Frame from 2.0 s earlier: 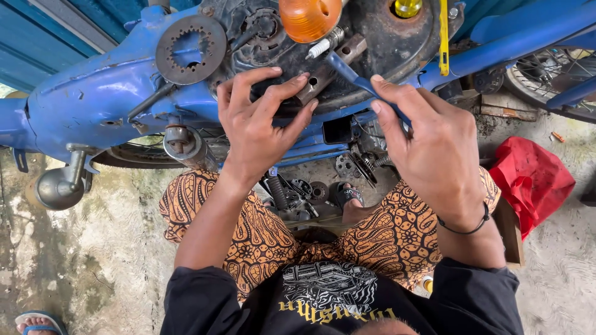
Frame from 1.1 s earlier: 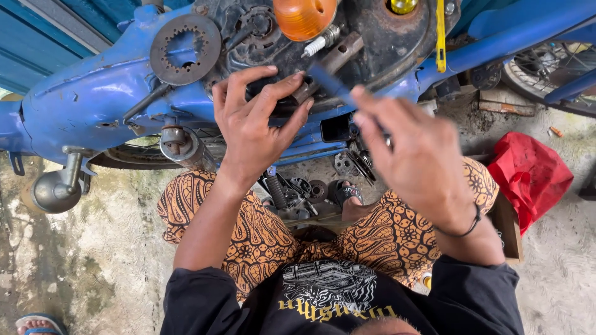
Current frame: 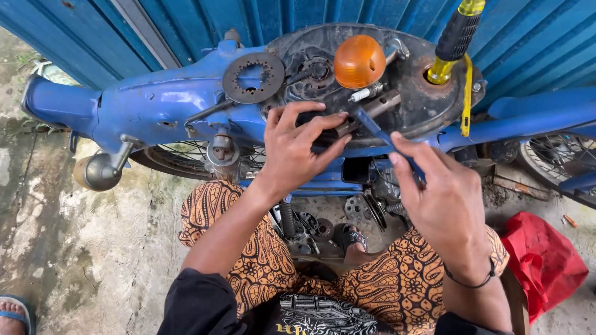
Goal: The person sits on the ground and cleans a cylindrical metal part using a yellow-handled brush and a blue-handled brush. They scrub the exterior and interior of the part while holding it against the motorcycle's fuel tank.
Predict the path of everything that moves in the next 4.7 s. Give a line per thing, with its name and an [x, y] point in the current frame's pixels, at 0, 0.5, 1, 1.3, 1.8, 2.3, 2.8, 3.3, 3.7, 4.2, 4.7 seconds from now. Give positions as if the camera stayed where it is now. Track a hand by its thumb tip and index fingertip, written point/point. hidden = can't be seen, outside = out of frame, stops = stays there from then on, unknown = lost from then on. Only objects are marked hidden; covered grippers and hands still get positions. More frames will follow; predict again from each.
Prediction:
blue-handled brush: [388, 141] [395, 135] [393, 135] [389, 137] [390, 138] [384, 144] [398, 135] [387, 142] [388, 142] [405, 134] [402, 134]
right hand: [396, 157]/[396, 137] [398, 155]/[399, 135] [400, 151]/[399, 134] [397, 155]/[396, 136] [397, 154]/[396, 138] [392, 160]/[392, 145] [404, 151]/[404, 139] [397, 157]/[398, 145] [397, 155]/[400, 145] [405, 149]/[409, 136] [406, 147]/[408, 137]

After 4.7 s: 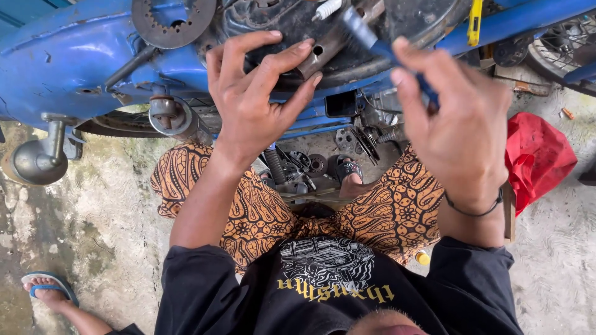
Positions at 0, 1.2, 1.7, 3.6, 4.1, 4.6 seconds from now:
blue-handled brush: [389, 54] [406, 76] [362, 84] [434, 128] [387, 132] [375, 105]
right hand: [395, 73]/[397, 57] [403, 88]/[409, 65] [380, 99]/[377, 80] [421, 124]/[414, 116] [390, 144]/[379, 108] [382, 132]/[360, 96]

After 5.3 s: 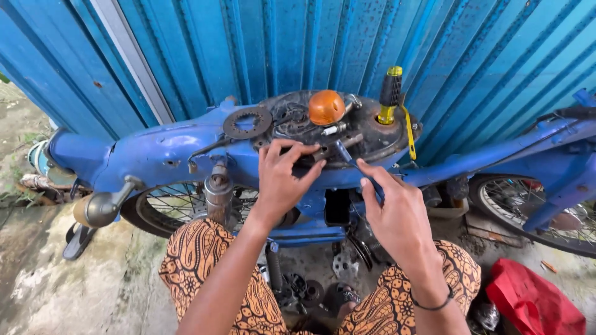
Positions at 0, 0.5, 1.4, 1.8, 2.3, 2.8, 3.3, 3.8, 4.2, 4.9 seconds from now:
blue-handled brush: [359, 167] [357, 166] [365, 158] [358, 162] [358, 159] [352, 159] [351, 155] [364, 148] [347, 158] [352, 160]
right hand: [366, 178]/[352, 161] [363, 181]/[357, 163] [370, 174]/[366, 155] [362, 177]/[358, 162] [366, 170]/[353, 160] [365, 167]/[357, 159] [360, 171]/[353, 155] [372, 161]/[366, 145] [357, 176]/[349, 158] [359, 174]/[355, 160]

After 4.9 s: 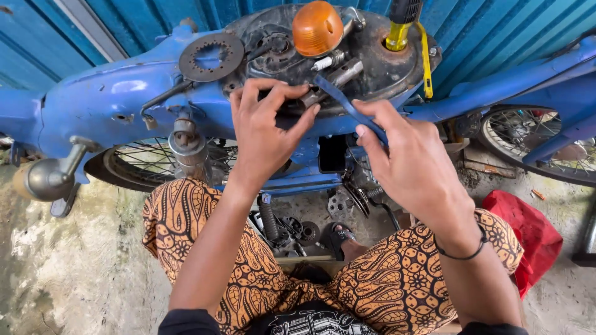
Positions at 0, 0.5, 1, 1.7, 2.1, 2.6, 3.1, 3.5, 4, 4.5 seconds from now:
blue-handled brush: [352, 110] [382, 90] [354, 120] [358, 109] [367, 98] [383, 105] [375, 97] [376, 99] [365, 108] [368, 105]
right hand: [361, 129]/[356, 109] [393, 107]/[389, 83] [363, 138]/[357, 114] [369, 124]/[362, 98] [380, 111]/[371, 87] [390, 122]/[387, 95] [388, 118]/[381, 89] [383, 117]/[377, 87] [377, 126]/[372, 99] [381, 121]/[378, 93]

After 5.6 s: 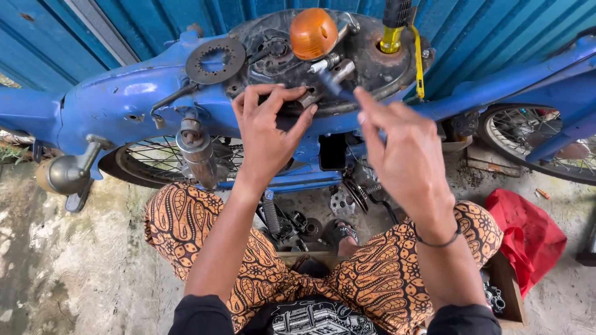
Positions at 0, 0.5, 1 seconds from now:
blue-handled brush: [352, 98] [363, 85] [346, 106]
right hand: [361, 118]/[362, 87] [377, 102]/[376, 77] [358, 129]/[359, 103]

